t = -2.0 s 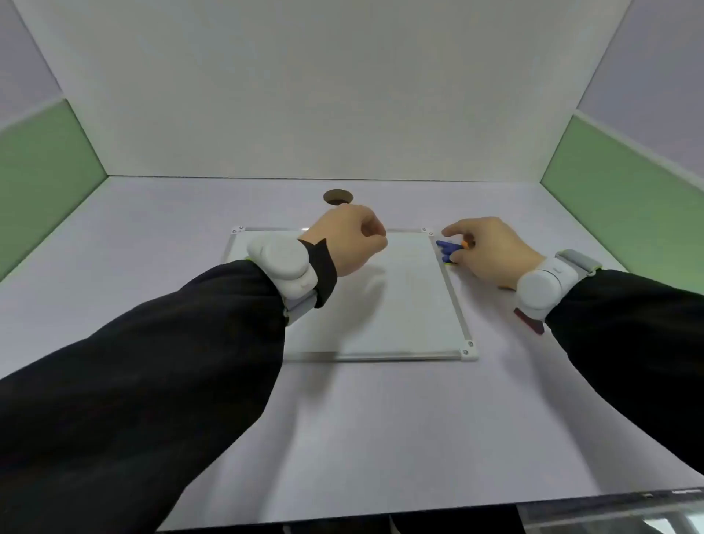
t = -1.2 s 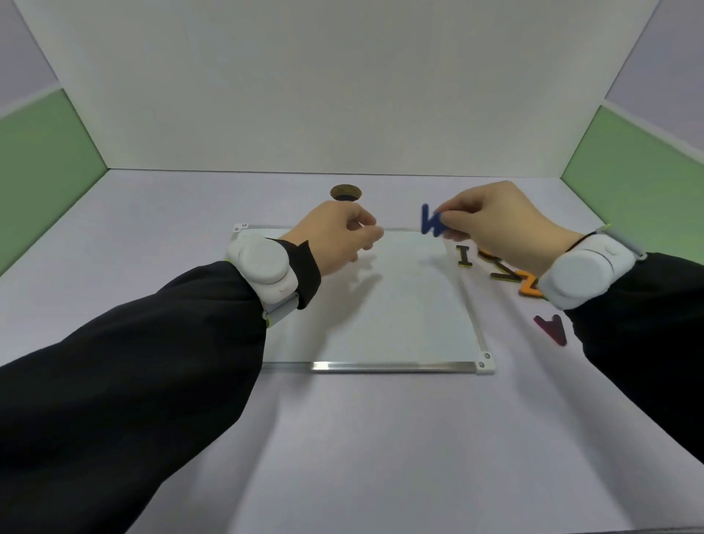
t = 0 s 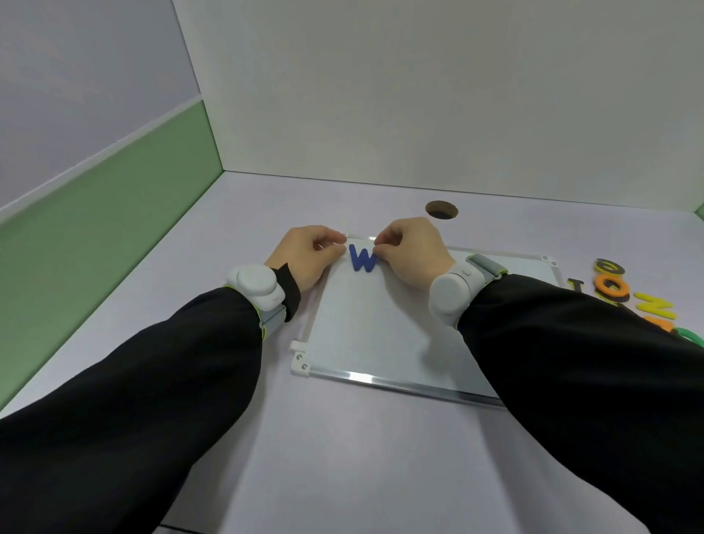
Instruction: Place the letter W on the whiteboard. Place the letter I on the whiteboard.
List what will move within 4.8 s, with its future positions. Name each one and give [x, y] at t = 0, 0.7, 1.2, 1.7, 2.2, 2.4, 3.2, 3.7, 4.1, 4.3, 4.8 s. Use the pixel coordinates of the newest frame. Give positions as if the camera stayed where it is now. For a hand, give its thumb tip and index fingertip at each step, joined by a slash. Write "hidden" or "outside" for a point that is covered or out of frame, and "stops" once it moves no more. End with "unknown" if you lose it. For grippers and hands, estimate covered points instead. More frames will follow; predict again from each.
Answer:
left hand: [341, 244]/[344, 241] [360, 262]/[353, 244] [360, 261]/[353, 246] [360, 261]/[353, 245] [360, 263]/[354, 245] [333, 255]/[344, 237] [475, 253]/[478, 248] [566, 281]/[558, 268] [581, 293]/[573, 284] [579, 283]/[574, 280] [571, 270]/[574, 274]
right hand: [380, 247]/[376, 247] [364, 265]/[373, 248] [366, 263]/[372, 246] [366, 263]/[373, 246] [366, 265]/[372, 247] [386, 254]/[381, 238] [570, 260]/[550, 238] [616, 288]/[600, 263] [583, 300]/[569, 272] [582, 299]/[574, 275] [598, 277]/[574, 277]

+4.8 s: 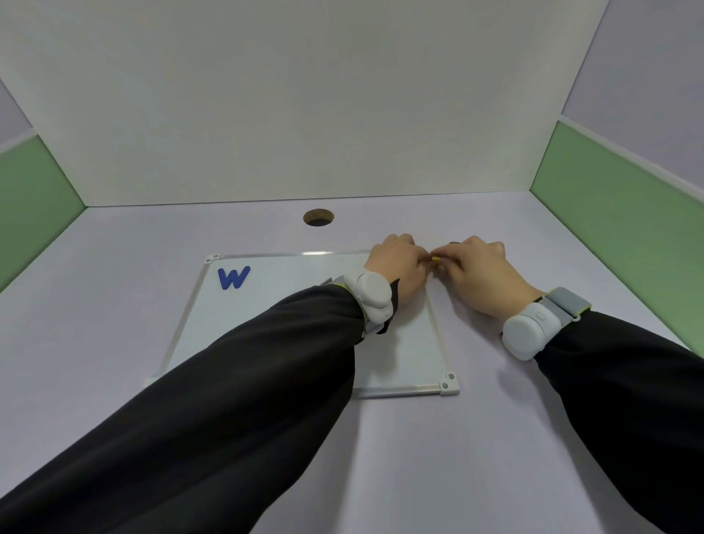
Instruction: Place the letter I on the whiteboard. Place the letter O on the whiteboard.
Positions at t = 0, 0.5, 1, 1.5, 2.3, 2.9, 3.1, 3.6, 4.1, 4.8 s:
yellow letter I: [437, 262] [415, 244] [318, 270] [274, 272] stops
left hand: [421, 256]/[429, 258] [408, 252]/[408, 254] [309, 284]/[313, 268] [268, 295]/[265, 294] [267, 298]/[262, 290] [268, 299]/[260, 290] [268, 299]/[261, 293] [267, 302]/[259, 291] [350, 282]/[343, 272] [451, 265]/[441, 262]
right hand: [443, 258]/[427, 261] [426, 234]/[418, 231] [325, 257]/[322, 256] [280, 261]/[275, 260] [278, 261]/[272, 262] [277, 261]/[269, 262] [277, 263]/[269, 264] [345, 233]/[330, 226] [471, 259]/[454, 246] [463, 268]/[462, 250]

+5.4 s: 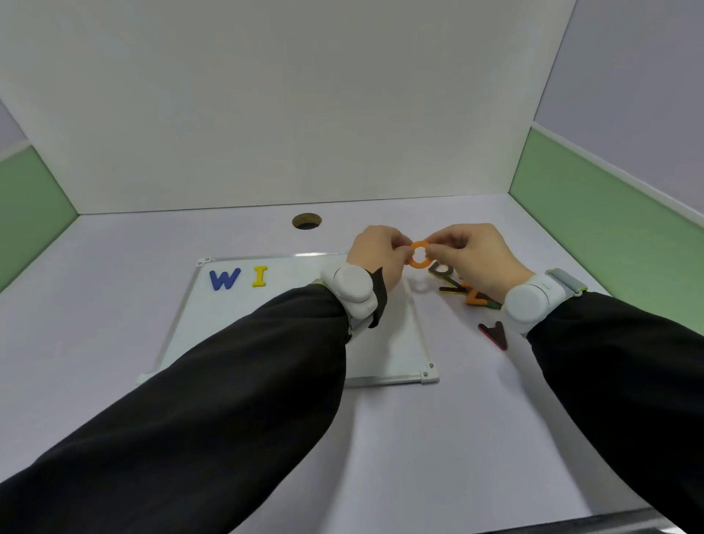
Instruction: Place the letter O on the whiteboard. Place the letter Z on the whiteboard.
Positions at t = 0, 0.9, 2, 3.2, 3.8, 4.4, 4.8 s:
orange letter O: [419, 254] [306, 273] [293, 274] stops
left hand: [407, 245]/[411, 248] [302, 299]/[297, 300] [300, 294]/[292, 291] [317, 294]/[308, 304] [400, 283]/[396, 274] [436, 269]/[429, 264] [429, 262]/[424, 256]
right hand: [429, 247]/[426, 246] [315, 263]/[311, 260] [301, 263]/[295, 261] [373, 235]/[363, 232] [447, 267]/[435, 254] [454, 282]/[451, 260] [475, 267]/[461, 266]

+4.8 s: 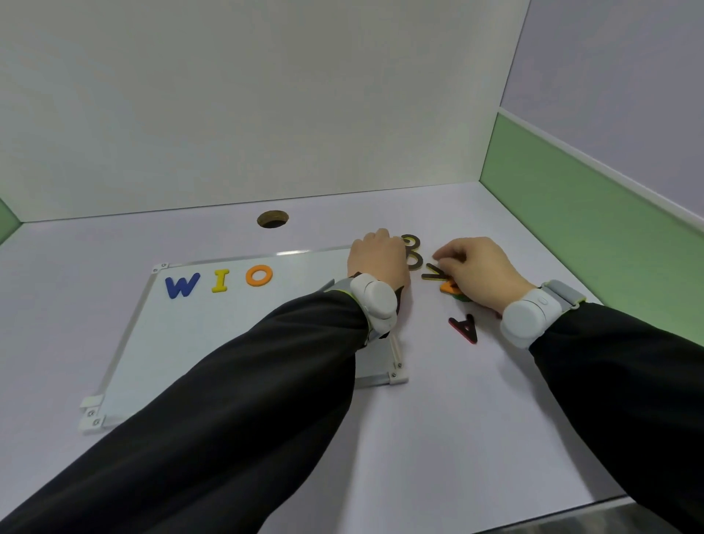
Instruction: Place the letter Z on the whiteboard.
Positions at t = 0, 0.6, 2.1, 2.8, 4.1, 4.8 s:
orange letter Z: [450, 288] [452, 280] [302, 268] stops
left hand: [399, 256]/[395, 250] [451, 280]/[454, 273] [303, 299]/[297, 299] [298, 293]/[293, 283] [299, 295]/[292, 271] [319, 284]/[307, 295]
right hand: [446, 260]/[432, 260] [465, 278]/[457, 265] [308, 260]/[305, 254] [297, 259]/[298, 256] [305, 259]/[301, 255] [407, 239]/[386, 229]

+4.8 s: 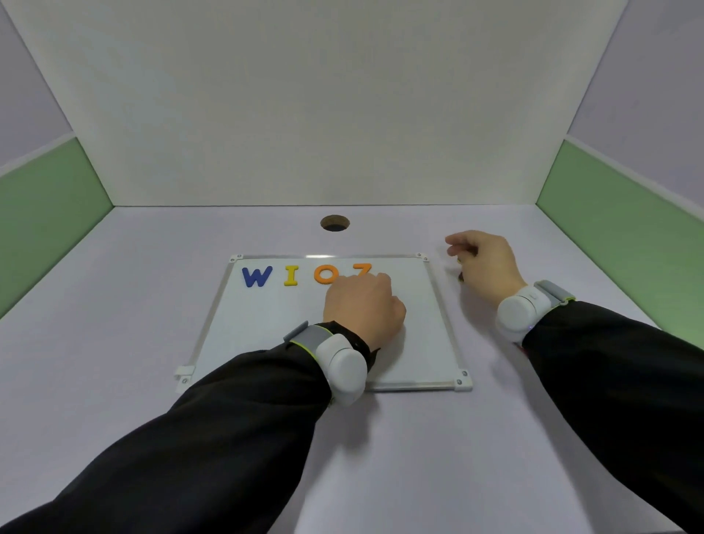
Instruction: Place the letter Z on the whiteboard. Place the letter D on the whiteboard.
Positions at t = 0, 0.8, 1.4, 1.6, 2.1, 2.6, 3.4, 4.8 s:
yellow letter D: [469, 273] [470, 274] [468, 264] [452, 262] [419, 272] [408, 270] [397, 271] [398, 272]
left hand: [387, 287]/[375, 296] [458, 274]/[449, 266] [458, 269]/[451, 249] [445, 267]/[439, 260] [411, 299]/[403, 298] [406, 296]/[396, 291] [401, 294]/[391, 287] [401, 297]/[391, 294]
right hand: [469, 254]/[448, 243] [462, 279]/[465, 267] [476, 250]/[465, 264] [460, 254]/[451, 248] [424, 265]/[416, 264] [410, 261]/[405, 261] [399, 256]/[397, 263] [413, 253]/[409, 256]

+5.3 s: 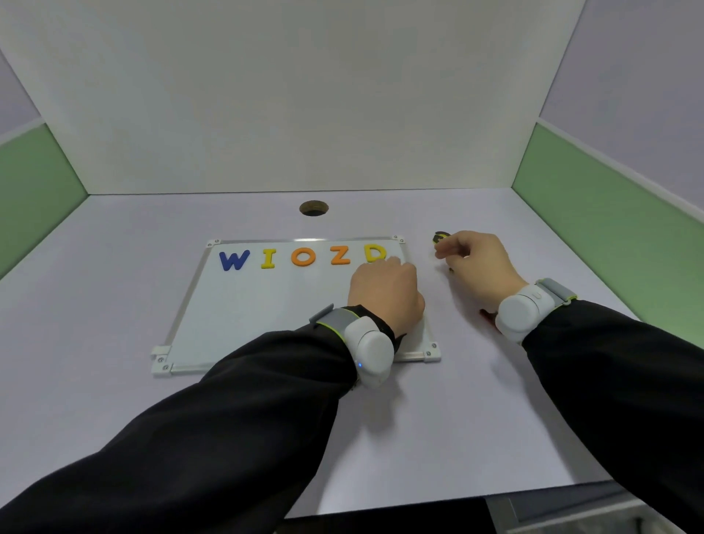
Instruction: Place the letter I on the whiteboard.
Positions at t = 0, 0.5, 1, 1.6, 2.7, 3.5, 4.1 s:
red letter I: hidden hidden [495, 279] hidden [327, 280] [230, 292] [222, 296]
left hand: [410, 278]/[402, 282] [454, 270]/[445, 260] [462, 270]/[462, 264] [501, 264]/[493, 264] [318, 288]/[322, 278] [204, 295]/[214, 300] [222, 296]/[215, 300]
right hand: [458, 258]/[437, 251] [488, 281]/[480, 267] [490, 284]/[498, 274] [501, 272]/[498, 261] [336, 269]/[331, 265] [234, 280]/[229, 280] [226, 282]/[226, 283]

